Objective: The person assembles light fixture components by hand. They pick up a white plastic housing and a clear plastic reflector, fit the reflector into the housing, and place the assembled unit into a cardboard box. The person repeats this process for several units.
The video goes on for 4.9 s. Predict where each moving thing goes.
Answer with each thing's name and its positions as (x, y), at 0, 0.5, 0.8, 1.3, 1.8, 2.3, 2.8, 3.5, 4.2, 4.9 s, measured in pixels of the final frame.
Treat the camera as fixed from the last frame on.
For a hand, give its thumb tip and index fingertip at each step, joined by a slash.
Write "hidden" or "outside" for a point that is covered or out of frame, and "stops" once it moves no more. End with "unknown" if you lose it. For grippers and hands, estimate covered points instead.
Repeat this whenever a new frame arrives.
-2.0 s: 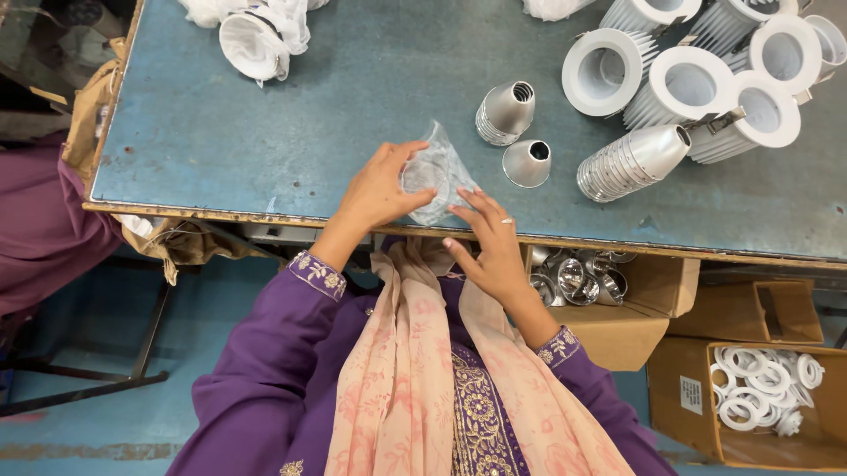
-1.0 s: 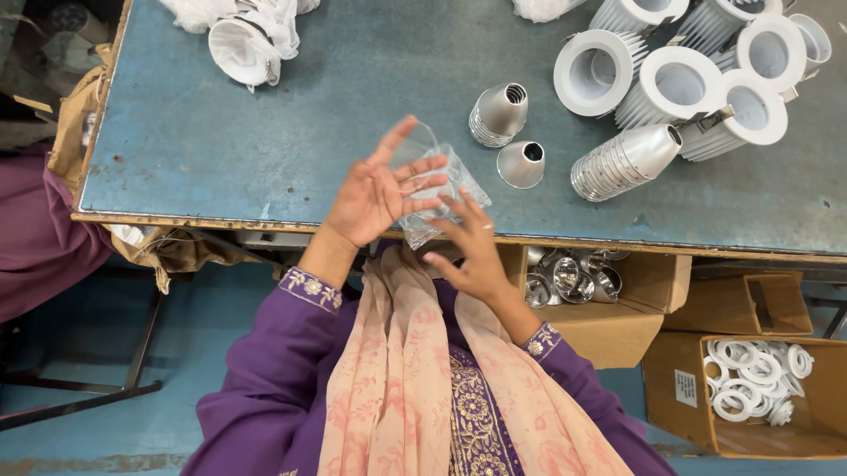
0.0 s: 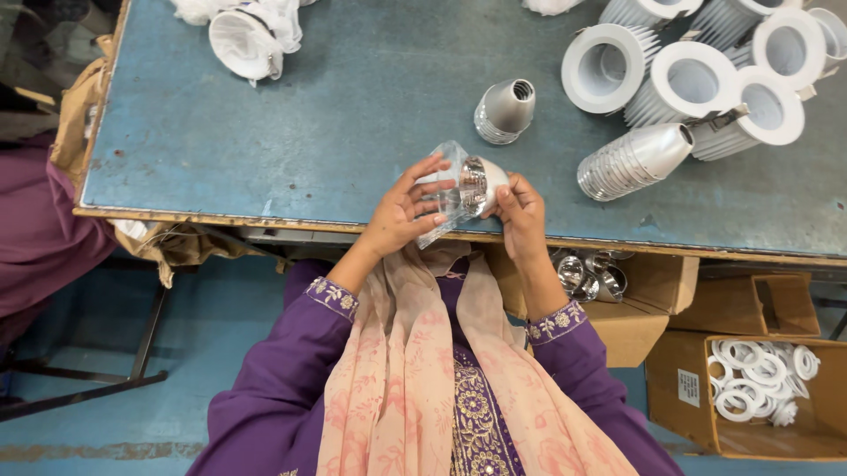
clear round lens: (435, 189) (451, 203) (451, 204) (456, 203) (457, 209) (454, 207) (454, 213) (479, 210) (475, 220) (475, 219)
silver reflector cone: (482, 186) (477, 199) (473, 199) (479, 197) (478, 202) (474, 200) (464, 203) (480, 202) (476, 213) (476, 212)
left hand: (443, 219)/(437, 153) (459, 234)/(460, 179) (458, 232)/(458, 176) (461, 237)/(453, 174) (463, 240)/(465, 190) (464, 239)/(465, 190) (466, 236)/(459, 187) (467, 216)/(467, 178) (473, 223)/(471, 193) (477, 216)/(468, 196)
right hand: (503, 186)/(495, 191) (489, 189)/(488, 201) (480, 199)/(481, 201) (493, 199)/(492, 205) (495, 197)/(490, 205) (489, 200)/(486, 205) (475, 232)/(488, 181) (479, 215)/(481, 177) (478, 214)/(474, 200) (481, 211)/(475, 196)

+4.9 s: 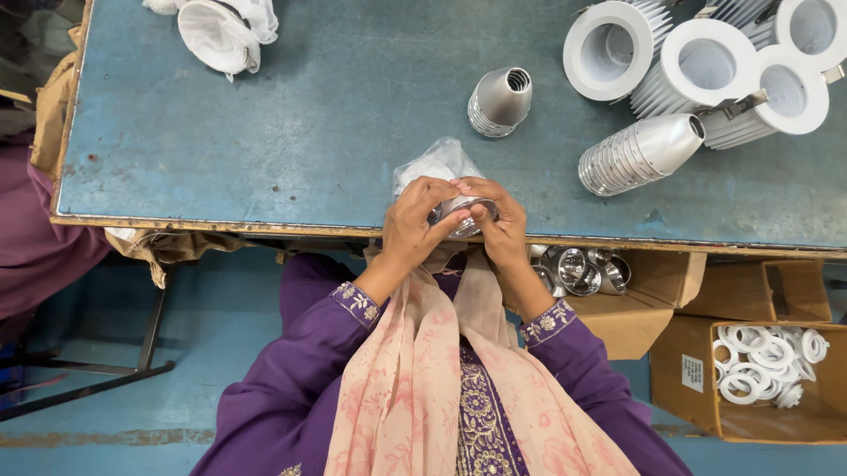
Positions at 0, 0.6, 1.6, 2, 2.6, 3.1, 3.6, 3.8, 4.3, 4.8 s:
clear round lens: (464, 217) (465, 210) (467, 213) (457, 202) (446, 193) (446, 197) (444, 200) (448, 202) (469, 209) (470, 209)
silver reflector cone: (464, 212) (467, 205) (470, 208) (460, 199) (460, 192) (461, 193) (456, 197) (457, 198) (471, 201) (472, 202)
left hand: (467, 213)/(457, 193) (455, 216)/(459, 184) (454, 224)/(457, 190) (435, 192)/(443, 174) (466, 216)/(449, 159) (464, 222)/(452, 162) (463, 223)/(452, 164) (471, 223)/(455, 167) (462, 208)/(464, 180) (465, 212)/(461, 185)
right hand: (471, 208)/(464, 191) (480, 199)/(471, 180) (477, 201)/(471, 188) (481, 210)/(467, 167) (448, 235)/(467, 168) (448, 233)/(469, 169) (447, 233)/(461, 169) (450, 221)/(462, 169) (484, 204)/(480, 189) (490, 199)/(481, 187)

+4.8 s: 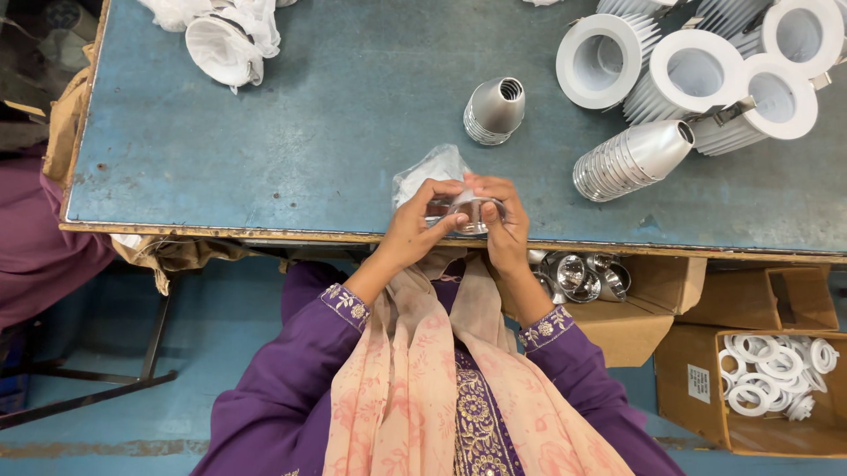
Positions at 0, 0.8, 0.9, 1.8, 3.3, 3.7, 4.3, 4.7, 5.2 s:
clear plastic bag: (430, 172) (430, 172) (430, 172) (430, 172) (430, 172) (430, 172) (430, 172) (458, 194) (421, 189)
clear round lens: (466, 216) (451, 212) (453, 212) (467, 219) (457, 193) (510, 236) hidden hidden hidden
silver reflector cone: (468, 209) (452, 203) (453, 205) (467, 213) (457, 190) (516, 233) hidden hidden hidden
clear round lens: hidden hidden hidden hidden hidden (445, 191) (445, 191) (443, 199) (415, 189)
left hand: (461, 219)/(457, 192) (451, 206)/(449, 188) (456, 214)/(453, 190) (462, 225)/(465, 195) (448, 208)/(442, 164) (421, 193)/(423, 148) (420, 188)/(427, 173) (439, 208)/(448, 196) (404, 191)/(397, 165)
right hand: (485, 205)/(477, 194) (468, 211)/(470, 191) (466, 211)/(467, 189) (466, 217)/(466, 208) (484, 204)/(471, 167) (524, 240)/(505, 209) (579, 255)/(574, 253) (520, 258)/(523, 256) (446, 198)/(456, 172)

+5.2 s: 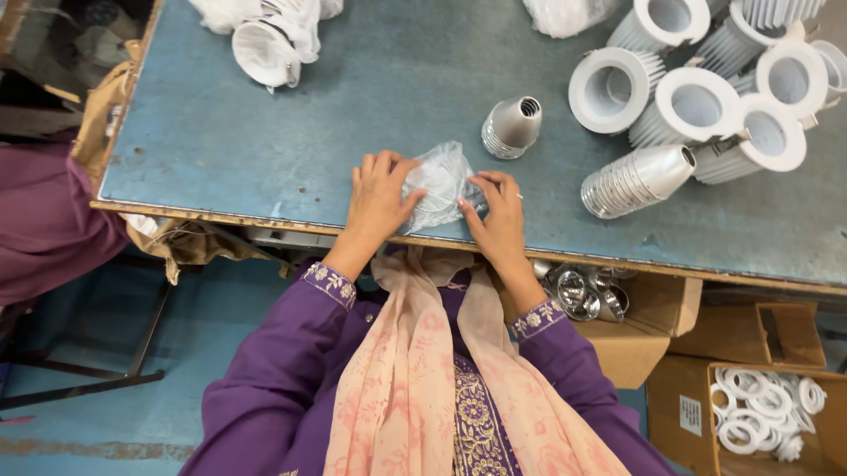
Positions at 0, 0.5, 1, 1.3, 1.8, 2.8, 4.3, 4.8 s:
clear plastic bag: (441, 189) (419, 176) (436, 213) (425, 238) (20, 227) hidden hidden hidden
clear round lens: (434, 189) (427, 185) (470, 194) (465, 192) (458, 190) (458, 191) (468, 191) (454, 192)
left hand: (421, 192)/(416, 167) (389, 149)/(394, 151) (421, 221)/(422, 205) (426, 262)/(421, 254) (74, 248)/(23, 231) (195, 184)/(188, 176) (203, 195)/(208, 187) (445, 200)/(445, 164)
right hand: (461, 201)/(472, 178) (413, 219)/(443, 157) (470, 184)/(477, 150) (475, 178)/(475, 149) (445, 196)/(458, 156) (442, 208)/(459, 163) (440, 207)/(460, 150) (436, 224)/(454, 160)

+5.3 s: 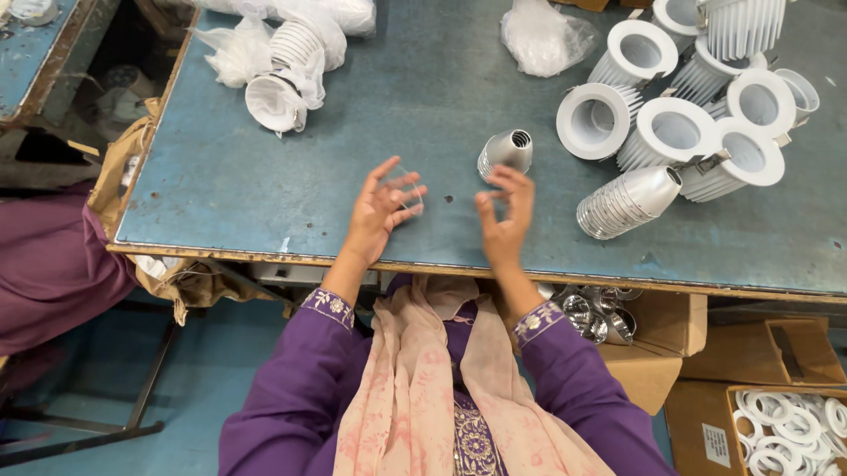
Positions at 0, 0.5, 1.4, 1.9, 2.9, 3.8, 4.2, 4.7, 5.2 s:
clear round lens: (405, 192) (408, 192) (426, 201) (428, 206) (435, 219) (447, 229) (451, 219) (431, 221) (436, 225)
silver reflector cone: (510, 151) (509, 158) (446, 200) (444, 204) (437, 215) (446, 221) (451, 214) (431, 215) (437, 221)
left hand: (405, 193)/(401, 159) (400, 194)/(399, 163) (428, 228)/(424, 177) (429, 233)/(427, 182) (443, 243)/(449, 206) (449, 239)/(448, 196) (443, 228)/(438, 188) (429, 218)/(431, 198) (433, 219)/(433, 202)
right hand: (477, 191)/(489, 173) (512, 156)/(525, 151) (456, 213)/(462, 217) (452, 216)/(460, 221) (435, 232)/(444, 192) (448, 227)/(451, 214) (467, 208)/(463, 195) (442, 220)/(442, 200) (442, 220)/(444, 204)

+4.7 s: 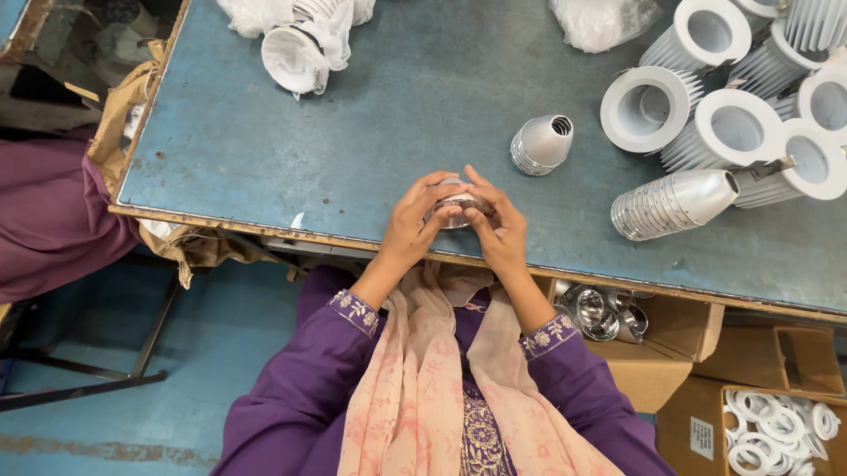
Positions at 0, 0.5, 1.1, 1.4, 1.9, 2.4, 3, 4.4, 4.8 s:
clear round lens: (457, 212) (463, 216) (496, 283) (552, 309) hidden hidden hidden hidden hidden
silver reflector cone: (457, 204) (463, 210) (502, 279) (556, 310) hidden hidden hidden hidden hidden
left hand: (456, 209)/(460, 187) (460, 210)/(462, 190) (441, 194)/(433, 154) (448, 198)/(451, 187) (468, 204)/(471, 195) (523, 475)/(553, 457) (535, 474)/(561, 453) outside (457, 240)/(457, 241)
right hand: (469, 210)/(470, 188) (470, 211)/(473, 193) (515, 265)/(499, 249) (567, 305)/(564, 300) (592, 281)/(597, 270) (497, 307)/(493, 302) (466, 326)/(462, 322) (480, 320)/(481, 310) (498, 286)/(510, 284)

